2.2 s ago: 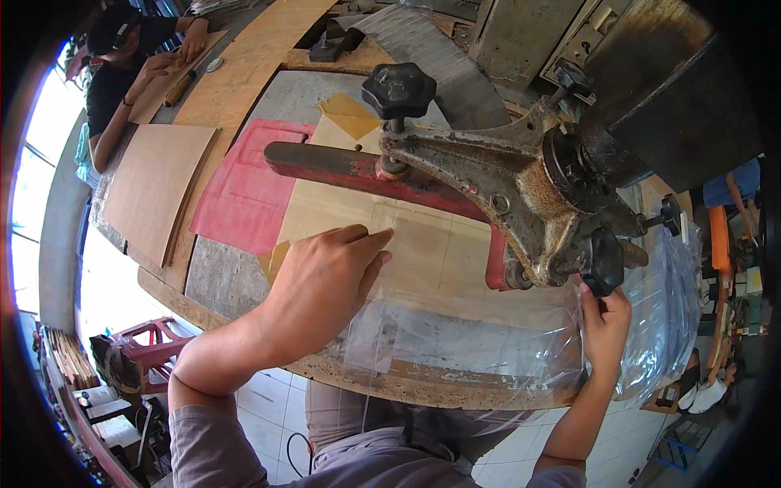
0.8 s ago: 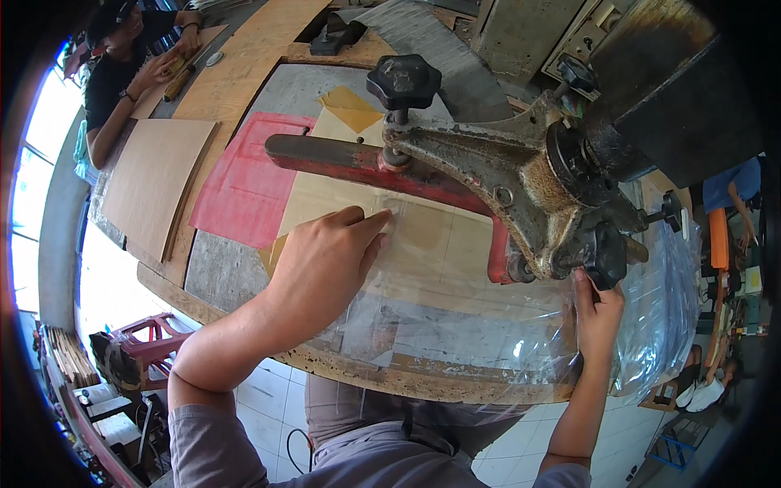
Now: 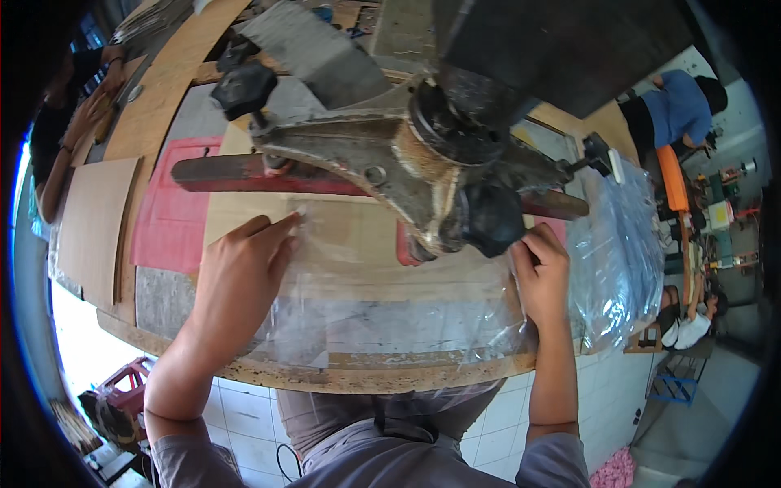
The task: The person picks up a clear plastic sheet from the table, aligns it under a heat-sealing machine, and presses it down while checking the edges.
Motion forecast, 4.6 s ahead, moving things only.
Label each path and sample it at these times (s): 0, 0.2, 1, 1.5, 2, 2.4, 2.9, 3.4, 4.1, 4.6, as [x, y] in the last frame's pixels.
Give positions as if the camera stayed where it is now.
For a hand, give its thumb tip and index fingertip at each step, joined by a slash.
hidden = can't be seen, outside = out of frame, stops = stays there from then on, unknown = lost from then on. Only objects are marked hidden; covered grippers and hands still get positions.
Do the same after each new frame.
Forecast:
left hand: [290, 241]/[293, 217] [290, 242]/[294, 217] [289, 244]/[293, 218] [288, 245]/[293, 218] [290, 243]/[293, 219] [294, 243]/[297, 218] [296, 240]/[298, 214] [296, 240]/[298, 215] [173, 281]/[170, 270] [171, 281]/[171, 270]
right hand: [514, 241]/[509, 222] [512, 239]/[509, 222] [512, 240]/[507, 225] [511, 240]/[507, 224] [512, 239]/[508, 223] [515, 238]/[511, 223] [516, 237]/[512, 222] [514, 235]/[511, 220] [548, 310]/[545, 298] [557, 312]/[548, 301]

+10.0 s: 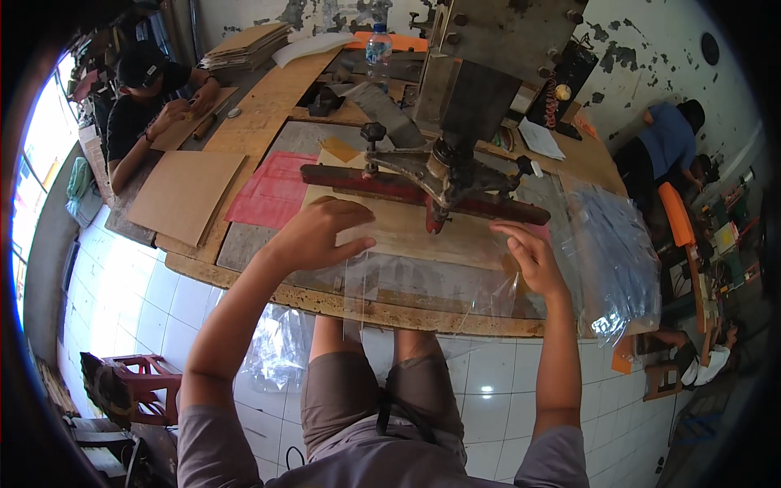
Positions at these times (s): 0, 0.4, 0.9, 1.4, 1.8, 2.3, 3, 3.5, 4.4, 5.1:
clear plastic bag: [430, 278] [424, 276] [423, 277] [425, 274] [429, 277] [428, 287] [417, 299] [420, 316] [419, 320] [445, 282]
left hand: [364, 243]/[367, 217] [358, 240]/[368, 217] [357, 239]/[368, 219] [356, 228]/[360, 217] [355, 227]/[358, 218] [357, 227]/[360, 216] [354, 227]/[360, 180] [332, 264]/[326, 231] [328, 277]/[322, 247] [302, 217]/[306, 190]
right hand: [508, 242]/[497, 228] [497, 247]/[486, 236] [499, 245]/[490, 235] [504, 235]/[508, 235] [514, 233]/[512, 227] [527, 242]/[521, 239] [521, 289]/[518, 284] [522, 290]/[518, 282] [526, 285]/[524, 278] [578, 272]/[578, 243]

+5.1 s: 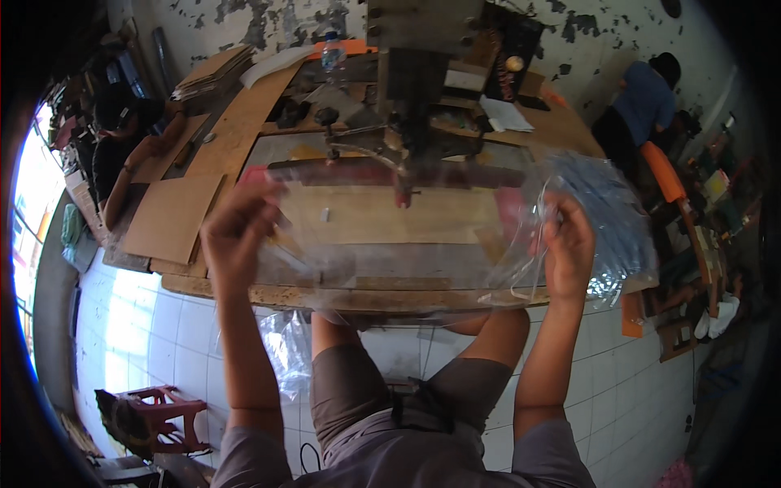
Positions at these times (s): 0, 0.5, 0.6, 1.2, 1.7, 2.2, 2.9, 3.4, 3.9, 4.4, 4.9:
clear plastic bag: [403, 248] [393, 59] [389, 63] [406, 106] [401, 119] [400, 122] [409, 122] [409, 122] [399, 126] [373, 124] [371, 124]
left hand: [272, 212]/[272, 187] [199, 42]/outside [207, 45]/[191, 3] [264, 50]/[261, 52] [274, 41]/[273, 53] [278, 28]/[282, 44] [267, 16]/[280, 8] [268, 15]/[282, 6] [335, 52]/[336, 18] [372, 60]/[369, 59] [365, 56]/[362, 59]
right hand: [548, 225]/[545, 198] [587, 81]/[581, 40] [579, 75]/[573, 37] [589, 67]/[580, 51] [586, 61]/[572, 62] [579, 55]/[565, 62] [590, 60]/[577, 65] [587, 59]/[575, 64] [529, 47]/[520, 46] [509, 49]/[485, 44] [474, 60]/[483, 39]

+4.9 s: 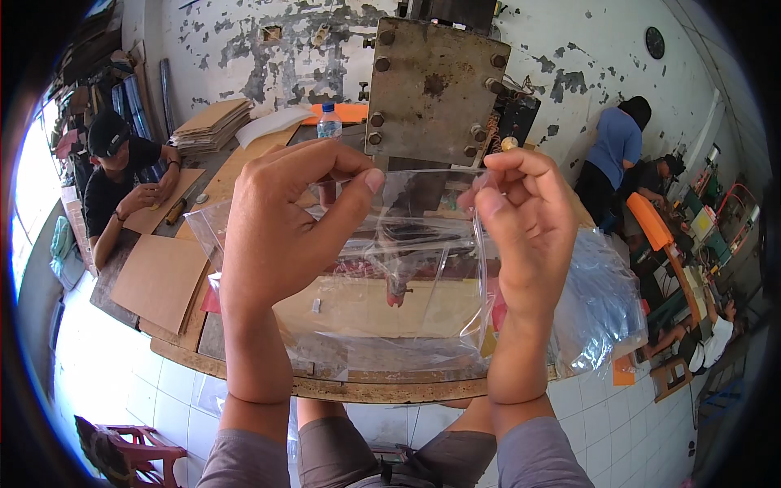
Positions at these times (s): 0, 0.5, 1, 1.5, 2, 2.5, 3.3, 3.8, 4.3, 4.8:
clear plastic bag: [369, 262] [364, 263] [366, 273] [365, 282] [398, 266] [411, 240] [412, 230] stops
left hand: [363, 181]/[360, 181] [363, 182]/[356, 184] [372, 195]/[369, 190] [401, 203]/[387, 204] [343, 175]/[314, 186] [288, 152]/[275, 149] [269, 127]/[270, 133] [263, 114]/[267, 118] [265, 111]/[271, 120] [267, 108]/[286, 122]
right hand: [477, 192]/[488, 164] [472, 186]/[482, 167] [479, 188]/[476, 191] [473, 199]/[463, 203] [554, 172]/[536, 181] [596, 159]/[573, 162] [613, 168]/[589, 170] [624, 176]/[600, 176] [599, 159]/[578, 164] [585, 155]/[566, 160]

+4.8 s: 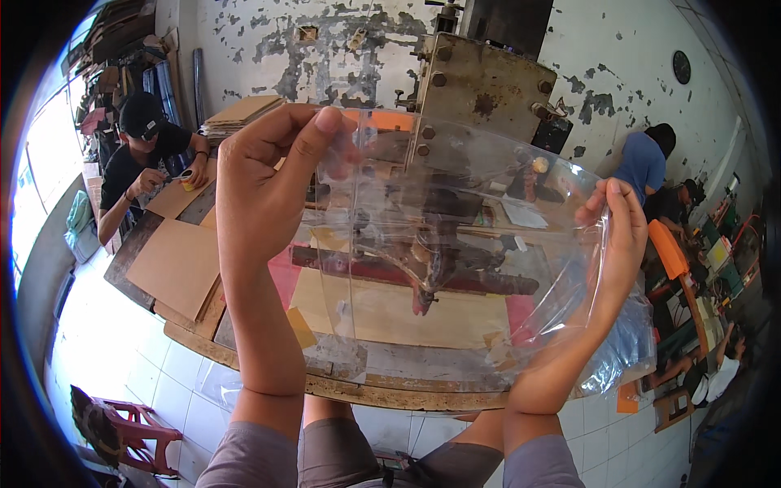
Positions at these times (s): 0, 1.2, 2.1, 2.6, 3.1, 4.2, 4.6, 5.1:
clear plastic bag: [455, 242] [452, 241] [451, 241] [453, 242] [443, 233] [404, 407] [409, 390] [409, 368]
left hand: [328, 108]/[342, 124] [319, 107]/[330, 127] [321, 106]/[335, 126] [326, 128]/[336, 124] [312, 104]/[325, 100] [332, 322]/[329, 315] [348, 320]/[352, 313] [339, 320]/[348, 307]
right hand: [617, 182]/[599, 185] [626, 189]/[608, 188] [615, 183]/[598, 185] [616, 180]/[599, 182] [615, 182]/[596, 185] [489, 344]/[486, 345] [489, 326]/[490, 323] [486, 323]/[486, 317]

